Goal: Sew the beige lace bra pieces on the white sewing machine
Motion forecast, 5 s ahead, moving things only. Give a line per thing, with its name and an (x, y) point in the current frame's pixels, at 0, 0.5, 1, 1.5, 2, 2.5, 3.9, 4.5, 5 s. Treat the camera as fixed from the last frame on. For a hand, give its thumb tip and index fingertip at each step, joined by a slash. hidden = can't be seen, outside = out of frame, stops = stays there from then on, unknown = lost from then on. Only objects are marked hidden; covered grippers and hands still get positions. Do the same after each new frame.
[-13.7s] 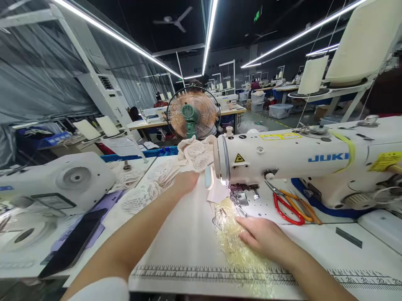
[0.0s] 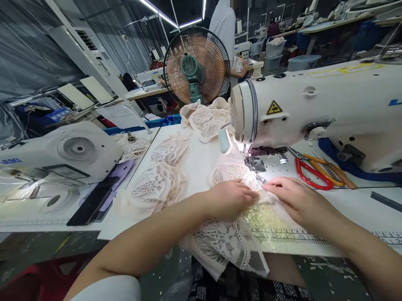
beige lace bra piece: (229, 216) (226, 216) (219, 205) (214, 192) (217, 187) (219, 189) (236, 190) (236, 188) (236, 185)
left hand: (242, 207)/(254, 207) (248, 210)/(257, 201) (243, 192)/(251, 188) (237, 175)/(247, 175) (231, 165)/(243, 166) (233, 180)/(235, 181) (237, 182)/(240, 176) (236, 175)/(237, 174) (238, 214)/(233, 174)
right hand: (280, 197)/(263, 191) (277, 206)/(260, 203) (264, 198)/(254, 189) (264, 194)/(253, 179) (262, 194)/(253, 180) (264, 193)/(257, 182) (262, 191)/(252, 183) (259, 188)/(252, 181) (270, 211)/(255, 198)

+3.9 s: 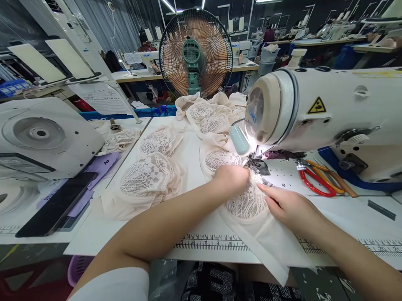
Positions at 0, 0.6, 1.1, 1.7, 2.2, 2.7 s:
beige lace bra piece: (240, 194) (240, 192) (240, 188) (238, 177) (237, 169) (237, 168)
left hand: (242, 186)/(243, 179) (242, 178)/(241, 177) (245, 222)/(237, 176) unknown
right hand: (270, 197)/(256, 186) (267, 194)/(256, 185) (277, 218)/(259, 203) (269, 197)/(255, 189) (269, 197)/(253, 178) (269, 197)/(253, 178)

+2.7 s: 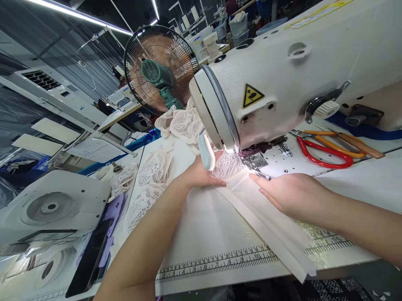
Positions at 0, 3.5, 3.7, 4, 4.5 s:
beige lace bra piece: (231, 171) (225, 168) (222, 166) (215, 159) (210, 158)
left hand: (227, 187)/(220, 152) (282, 234)/(271, 207) (273, 223)/(267, 199) (261, 208)/(260, 192) (266, 218)/(261, 198)

